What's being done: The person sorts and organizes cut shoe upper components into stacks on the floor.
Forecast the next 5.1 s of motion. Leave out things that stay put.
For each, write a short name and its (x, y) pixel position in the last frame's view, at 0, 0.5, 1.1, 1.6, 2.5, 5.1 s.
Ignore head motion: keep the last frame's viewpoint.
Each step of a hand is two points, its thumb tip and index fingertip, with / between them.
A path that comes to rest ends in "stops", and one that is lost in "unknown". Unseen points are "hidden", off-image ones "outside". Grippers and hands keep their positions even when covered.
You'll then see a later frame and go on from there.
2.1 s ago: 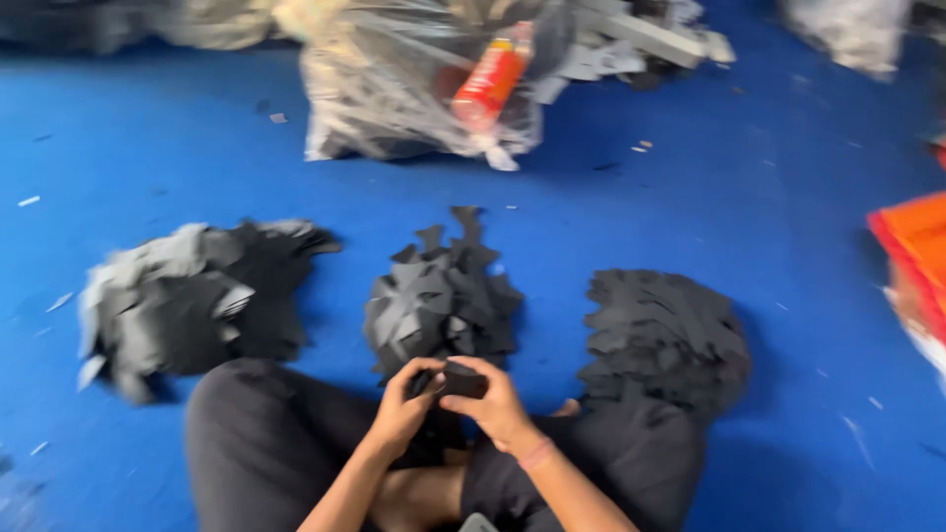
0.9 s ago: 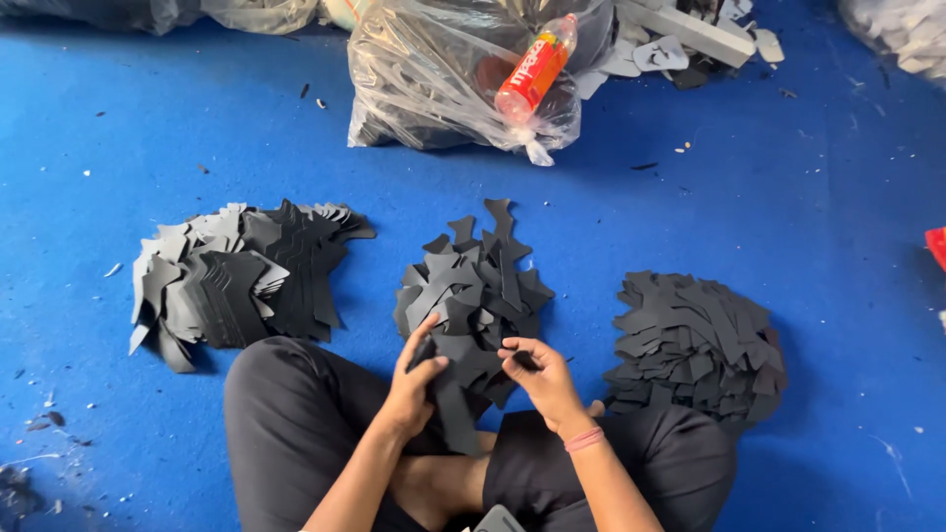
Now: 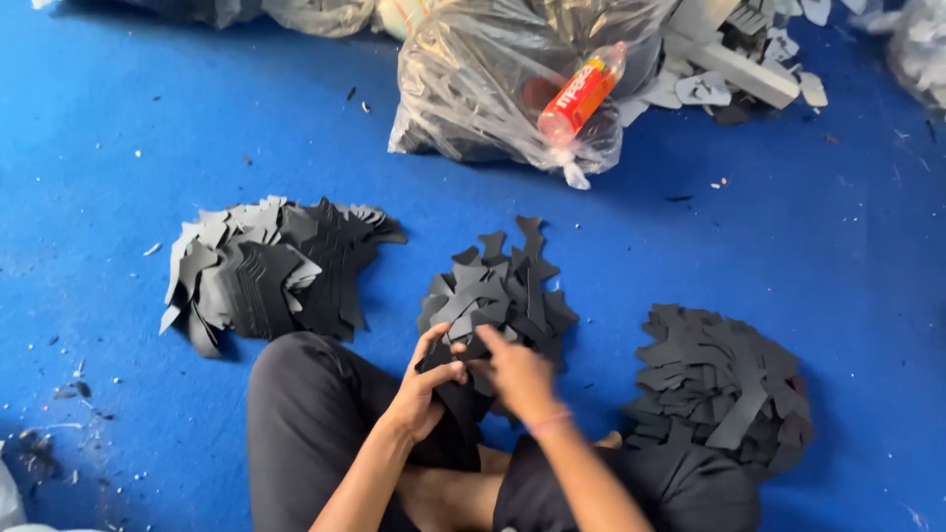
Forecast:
thick stack of black shoe pieces: (451, 384) (437, 375) (403, 366) (428, 364) (439, 383) hidden
black cut shoe piece: (485, 355) (534, 329) hidden hidden hidden hidden
black cut shoe piece: hidden hidden hidden (501, 346) (500, 325) hidden
left hand: (452, 364)/(444, 325) (439, 345)/(435, 327) (393, 332)/(381, 318) (412, 326)/(411, 312) (418, 333)/(434, 328) unknown
right hand: (482, 359)/(489, 330) (531, 341)/(537, 332) (444, 325)/(450, 312) (499, 360)/(509, 343) (491, 362)/(508, 333) unknown

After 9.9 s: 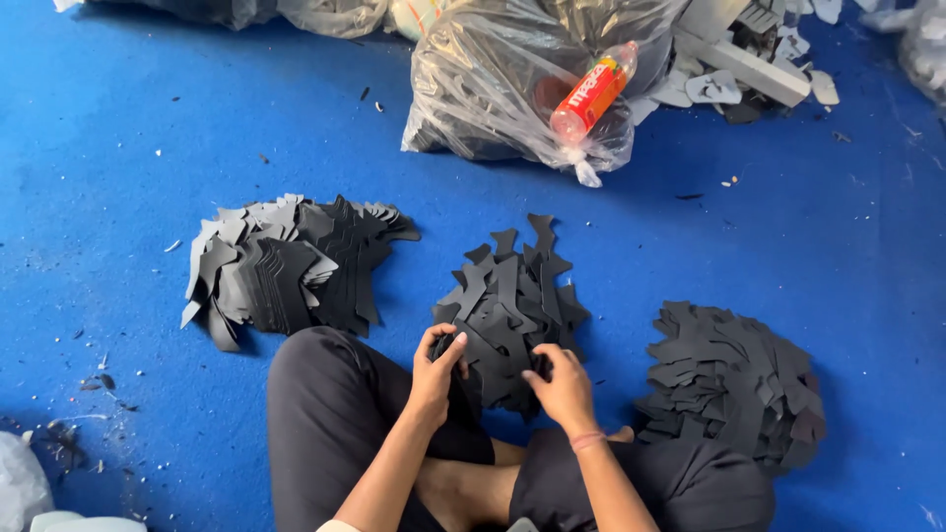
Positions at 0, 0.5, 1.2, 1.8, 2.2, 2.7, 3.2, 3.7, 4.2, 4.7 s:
thick stack of black shoe pieces: (460, 372) (444, 368) (458, 369) (477, 374) (463, 363) (458, 369) (455, 368) (484, 381) (484, 395) (480, 374)
black cut shoe piece: (538, 366) (749, 381) hidden hidden hidden hidden hidden hidden hidden hidden
black cut shoe piece: hidden hidden (500, 354) (501, 368) (704, 363) (748, 403) stops
black cut shoe piece: hidden hidden hidden hidden hidden (511, 365) (552, 351) (514, 382) (519, 375) (553, 369)
left hand: (465, 339)/(458, 332) (444, 334)/(438, 328) (472, 349)/(474, 337) (499, 365)/(487, 360) (456, 353)/(446, 327) (442, 331)/(448, 321) (450, 337)/(444, 323) (502, 369)/(498, 363) (502, 373)/(502, 362) (478, 362)/(471, 352)
right hand: (531, 375)/(539, 353) (728, 373)/(752, 362) (515, 367)/(517, 349) (509, 371)/(506, 373) (677, 348)/(680, 346) (506, 376)/(524, 349) (531, 355)/(540, 357) (506, 385)/(496, 378) (503, 388)/(501, 372) (543, 356)/(548, 349)

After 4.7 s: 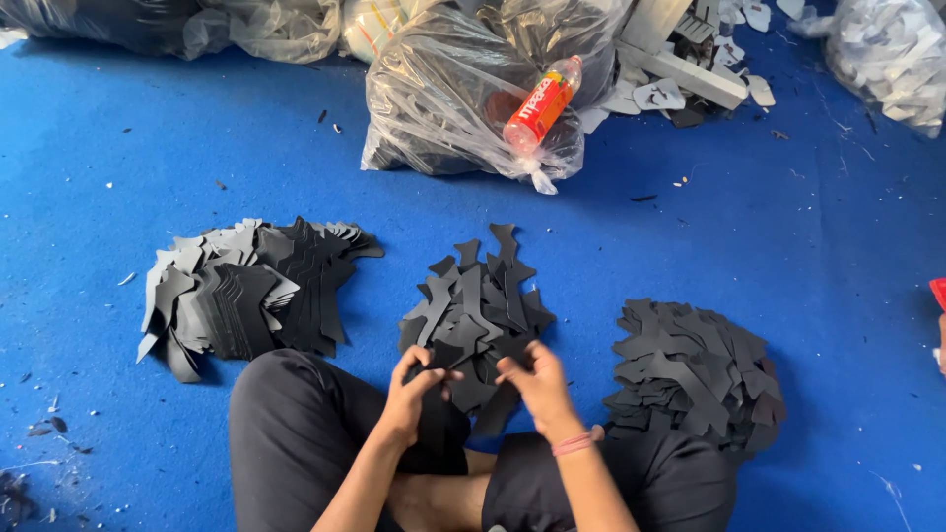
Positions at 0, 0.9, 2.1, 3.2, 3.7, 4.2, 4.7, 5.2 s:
thick stack of black shoe pieces: (440, 384) (434, 396) (452, 408) (440, 404) (438, 398) (453, 468) (466, 457) (447, 423)
black cut shoe piece: (507, 372) (679, 388) (679, 388) (679, 388) hidden hidden hidden hidden
black cut shoe piece: hidden hidden (495, 419) (496, 397) (719, 371) hidden hidden hidden
black cut shoe piece: hidden hidden hidden (473, 303) (473, 303) (468, 308) (604, 347) hidden
left hand: (437, 373)/(431, 363) (414, 364)/(422, 348) (471, 396)/(465, 370) (460, 386)/(444, 386) (457, 389)/(439, 384) (505, 530)/(525, 529) (505, 525)/(529, 501) (430, 375)/(438, 367)
right hand: (501, 361)/(506, 354) (452, 351)/(464, 344) (497, 385)/(479, 380) (484, 386)/(485, 380) (697, 356)/(725, 351) (480, 340)/(493, 325) (632, 316)/(641, 302) (646, 346)/(661, 336)

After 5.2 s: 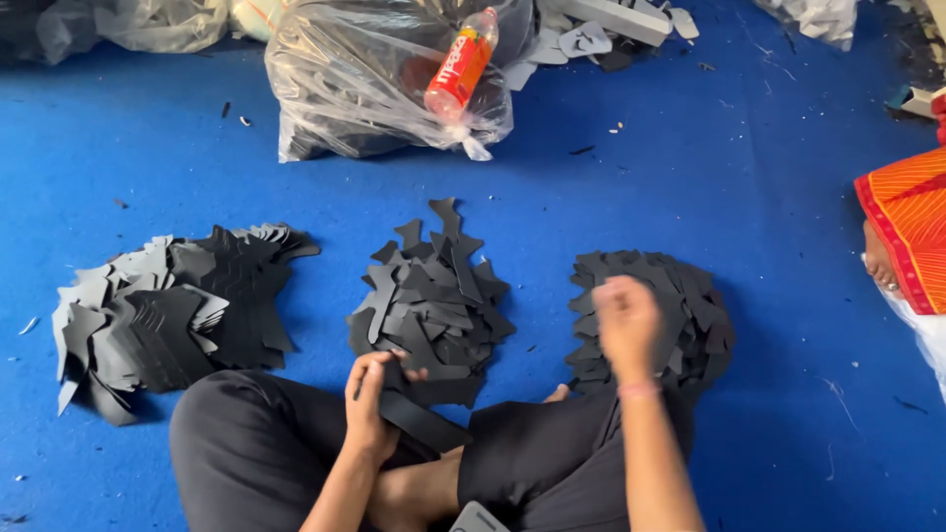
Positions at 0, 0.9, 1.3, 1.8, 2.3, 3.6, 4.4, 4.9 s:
thick stack of black shoe pieces: (411, 411) (413, 408) (421, 407) (419, 399) (409, 398) (140, 305) (116, 326) (116, 326)
thin stack of black shoe pieces: hidden hidden hidden hidden hidden (459, 354) (433, 367) (349, 375)
left hand: (385, 366)/(393, 356) (372, 360)/(394, 354) (395, 365)/(408, 363) (390, 365)/(408, 356) (392, 364)/(397, 345) (175, 312)/(119, 255) (338, 340)/(340, 318) (316, 334)/(324, 320)
right hand: (600, 297)/(613, 284) (435, 404)/(428, 361) (438, 395)/(443, 370) (426, 401)/(430, 383) (409, 442)/(416, 378) (451, 369)/(456, 338) (426, 390)/(435, 349) (417, 353)/(421, 339)

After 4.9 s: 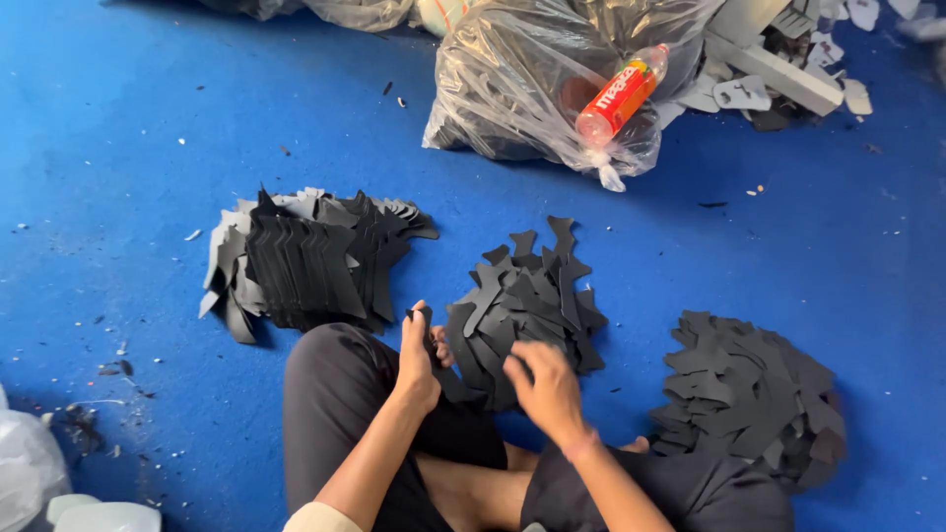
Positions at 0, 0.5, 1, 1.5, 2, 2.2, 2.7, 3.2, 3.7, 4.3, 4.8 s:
thin stack of black shoe pieces: (439, 362) (451, 354) (452, 352) (447, 352) (449, 358) (473, 363) (453, 361) (453, 353) (434, 351) (436, 350) (442, 347)
black cut shoe piece: hidden hidden hidden hidden (598, 322) (501, 383) hidden hidden hidden hidden hidden
black cut shoe piece: hidden hidden hidden hidden hidden hidden (537, 343) (770, 376) hidden hidden hidden
black cut shoe piece: hidden hidden hidden hidden hidden hidden hidden hidden (476, 348) (565, 307) hidden
left hand: (422, 315)/(429, 305) (436, 313)/(454, 305) (441, 312)/(457, 305) (443, 317)/(452, 303) (431, 313)/(454, 305) (460, 326)/(485, 323) (442, 318)/(461, 312) (440, 310)/(460, 305) (394, 313)/(423, 303) (406, 310)/(431, 303) (416, 307)/(443, 301)
right hand: (510, 361)/(516, 349) (565, 332)/(564, 323) (563, 329)/(560, 314) (512, 378)/(507, 360) (569, 332)/(579, 329) (515, 364)/(502, 345) (541, 348)/(550, 328) (754, 381)/(773, 386) (467, 383)/(455, 369) (579, 348)/(583, 338) (573, 360)/(564, 348)

